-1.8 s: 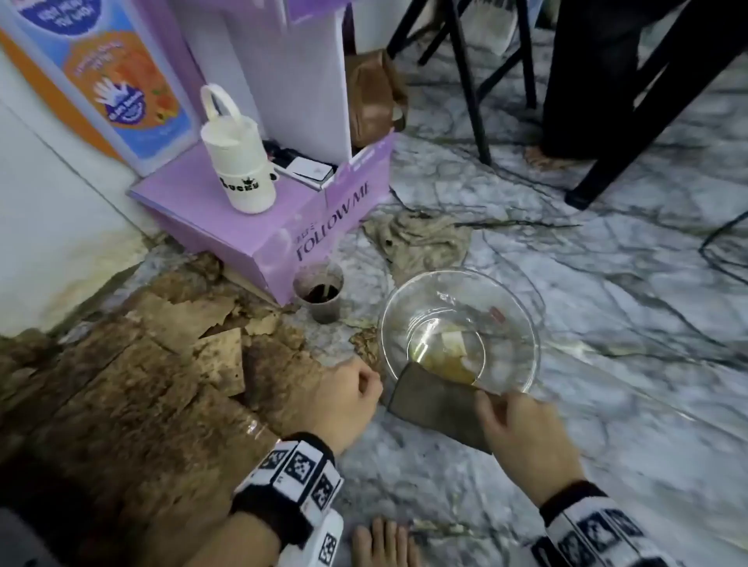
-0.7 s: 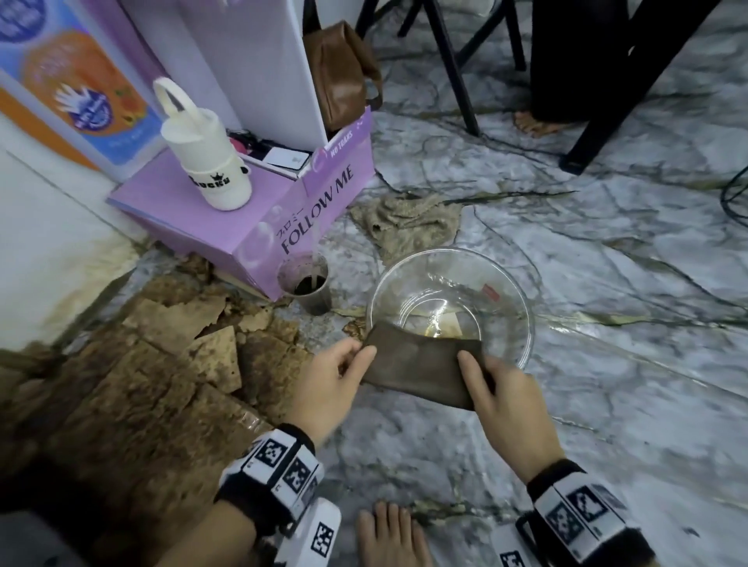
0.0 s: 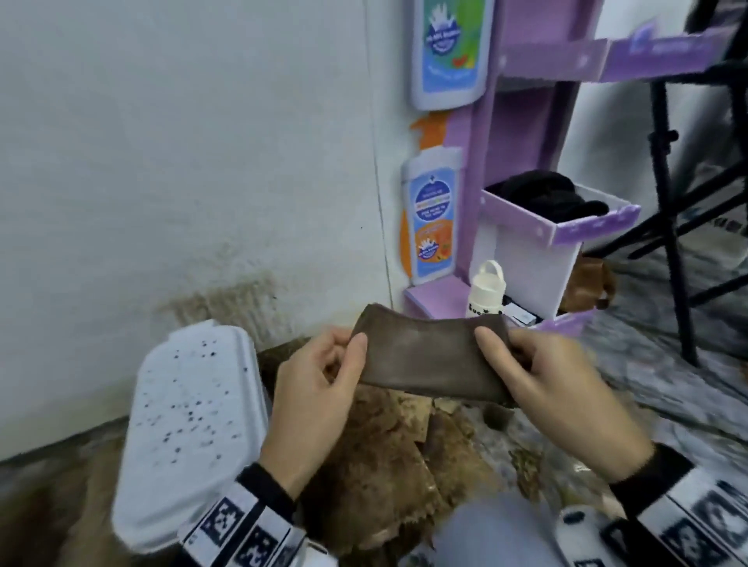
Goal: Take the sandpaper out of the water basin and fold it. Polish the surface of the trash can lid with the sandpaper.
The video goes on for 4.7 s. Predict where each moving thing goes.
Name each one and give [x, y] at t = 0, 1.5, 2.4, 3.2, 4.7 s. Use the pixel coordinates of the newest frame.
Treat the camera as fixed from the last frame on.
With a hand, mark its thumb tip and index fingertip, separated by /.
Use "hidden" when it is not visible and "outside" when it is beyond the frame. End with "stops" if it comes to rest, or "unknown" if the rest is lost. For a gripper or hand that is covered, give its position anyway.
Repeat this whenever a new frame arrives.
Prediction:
folded dark brown sandpaper: [432, 355] [199, 442] [203, 426] stops
left hand: [362, 335]/[368, 354] [134, 426]/[130, 436] [139, 468]/[113, 431] [168, 505]/[108, 432] [174, 506]/[111, 429]
right hand: [481, 336]/[518, 381] [233, 429]/[273, 430] [189, 453]/[208, 406] [177, 443]/[190, 384] [177, 437]/[193, 387]

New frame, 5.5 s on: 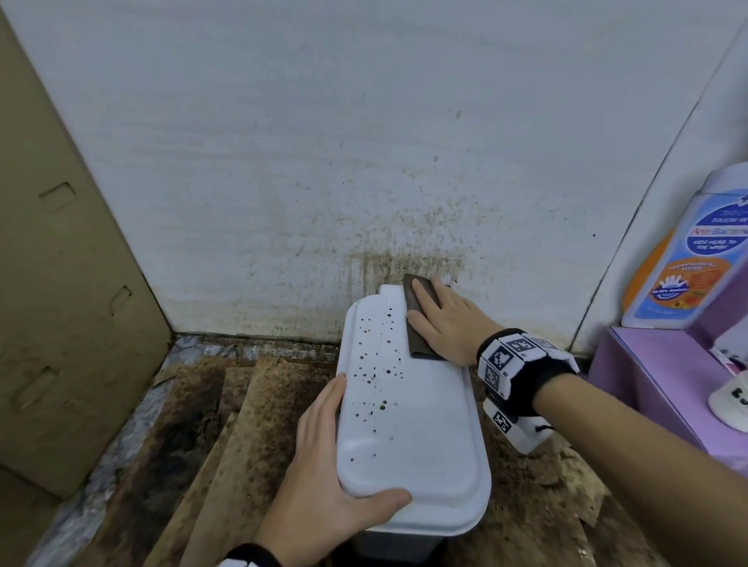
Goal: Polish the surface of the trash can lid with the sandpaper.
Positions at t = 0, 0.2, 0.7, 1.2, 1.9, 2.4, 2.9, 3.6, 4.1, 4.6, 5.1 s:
folded dark brown sandpaper: [427, 317] [430, 317] [443, 385] [424, 315] [444, 416] [432, 343] [427, 320] [448, 429] [427, 332] [440, 341] [455, 424]
right hand: [407, 307]/[414, 290] [409, 312]/[413, 283] [427, 389]/[417, 339] [403, 311]/[408, 278] [427, 422]/[417, 361] [407, 342]/[413, 302] [403, 314]/[411, 281] [416, 432]/[420, 364] [402, 336]/[418, 290] [414, 344]/[436, 301] [431, 439]/[449, 361]

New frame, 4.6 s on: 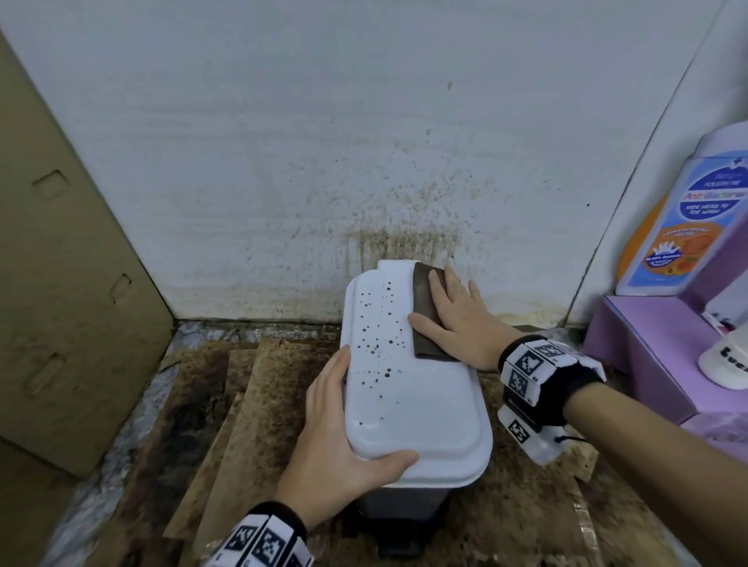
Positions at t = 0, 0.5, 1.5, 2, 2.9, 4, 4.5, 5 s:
folded dark brown sandpaper: [437, 311] [452, 385] [443, 335] [444, 358] [436, 319] [445, 348] [439, 323] [453, 410]
right hand: [412, 315]/[432, 273] [429, 399]/[446, 327] [420, 335]/[451, 286] [425, 362]/[459, 313] [415, 331]/[446, 281] [428, 367]/[446, 303] [426, 345]/[441, 290] [439, 445]/[457, 358]

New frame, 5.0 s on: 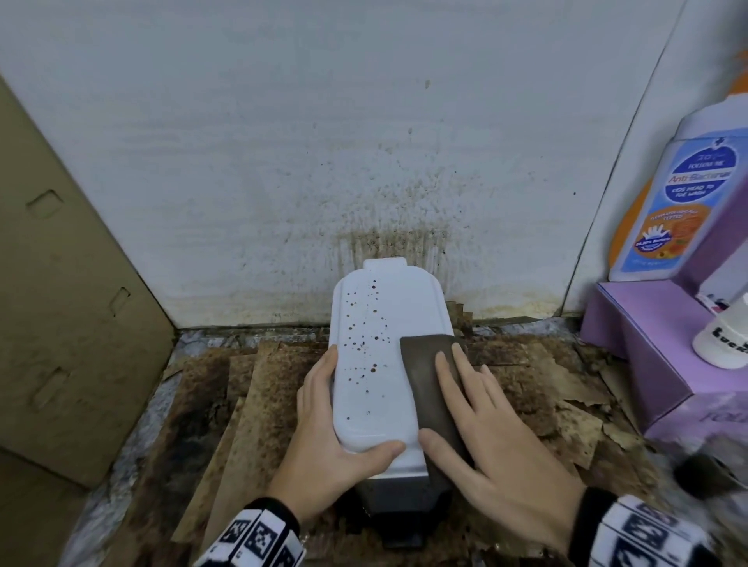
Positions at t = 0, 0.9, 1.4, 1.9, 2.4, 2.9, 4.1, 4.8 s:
folded dark brown sandpaper: [435, 401] [425, 317] [434, 396] [422, 309] [431, 355] [431, 379] [429, 397] [396, 385]
left hand: [400, 448]/[340, 348] [400, 450]/[342, 349] [400, 446]/[339, 349] [400, 448]/[340, 348] [400, 450]/[339, 349] [400, 447]/[338, 347] [401, 449]/[339, 350] [378, 456]/[334, 347]
right hand: [420, 436]/[439, 351] [415, 329]/[427, 285] [429, 421]/[437, 345] [408, 319]/[424, 278] [421, 372]/[432, 314] [414, 394]/[429, 328] [410, 411]/[425, 344] [364, 398]/[383, 350]

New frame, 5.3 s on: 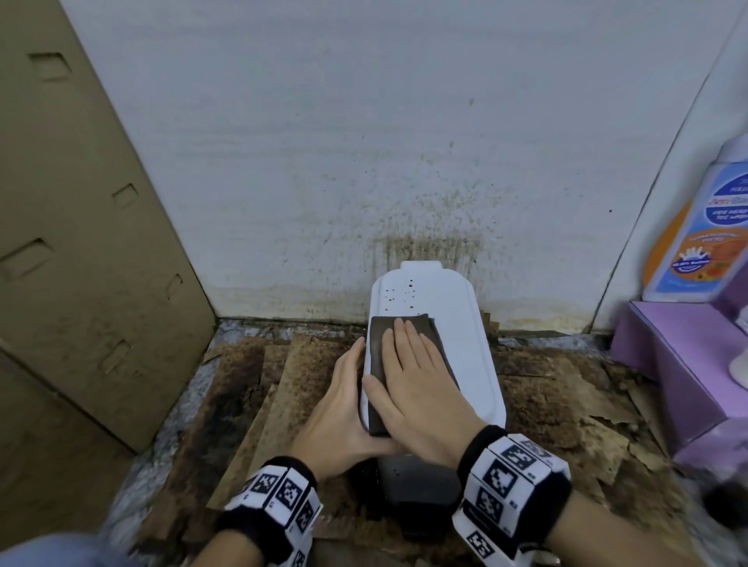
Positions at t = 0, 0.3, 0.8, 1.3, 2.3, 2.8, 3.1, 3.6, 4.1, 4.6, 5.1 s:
folded dark brown sandpaper: [403, 371] [409, 376] [413, 368] [403, 310] [402, 367] [401, 302] [402, 293] [400, 331] [399, 371] [403, 301] [407, 284]
left hand: [414, 444]/[365, 334] [403, 394]/[368, 321] [440, 363]/[422, 317] [426, 313]/[413, 278] [430, 370]/[412, 319] [422, 299]/[410, 271] [421, 291]/[409, 264] [420, 331]/[406, 294] [426, 370]/[413, 320] [429, 303]/[416, 271] [430, 279]/[413, 263]
right hand: [369, 373]/[386, 327] [445, 341]/[445, 309] [467, 366]/[473, 331] [462, 365]/[476, 320] stops

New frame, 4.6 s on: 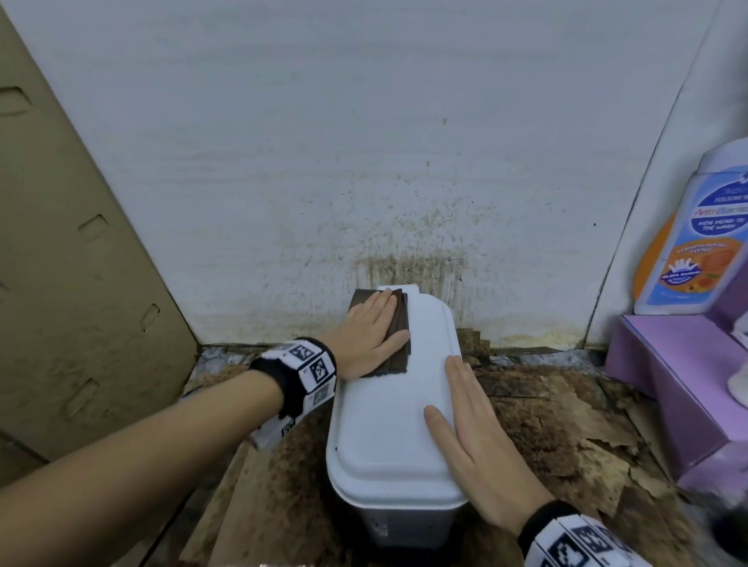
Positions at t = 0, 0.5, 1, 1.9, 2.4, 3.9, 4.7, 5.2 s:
folded dark brown sandpaper: [379, 331] [384, 310] [382, 356] [395, 312] [386, 368] [370, 422] [375, 410] [375, 345]
left hand: [404, 334]/[392, 297] [407, 306]/[391, 288] [413, 359]/[400, 318] [421, 313]/[411, 282] [413, 368]/[410, 325] [383, 417]/[344, 366] [384, 404]/[345, 357] [383, 343]/[355, 313]

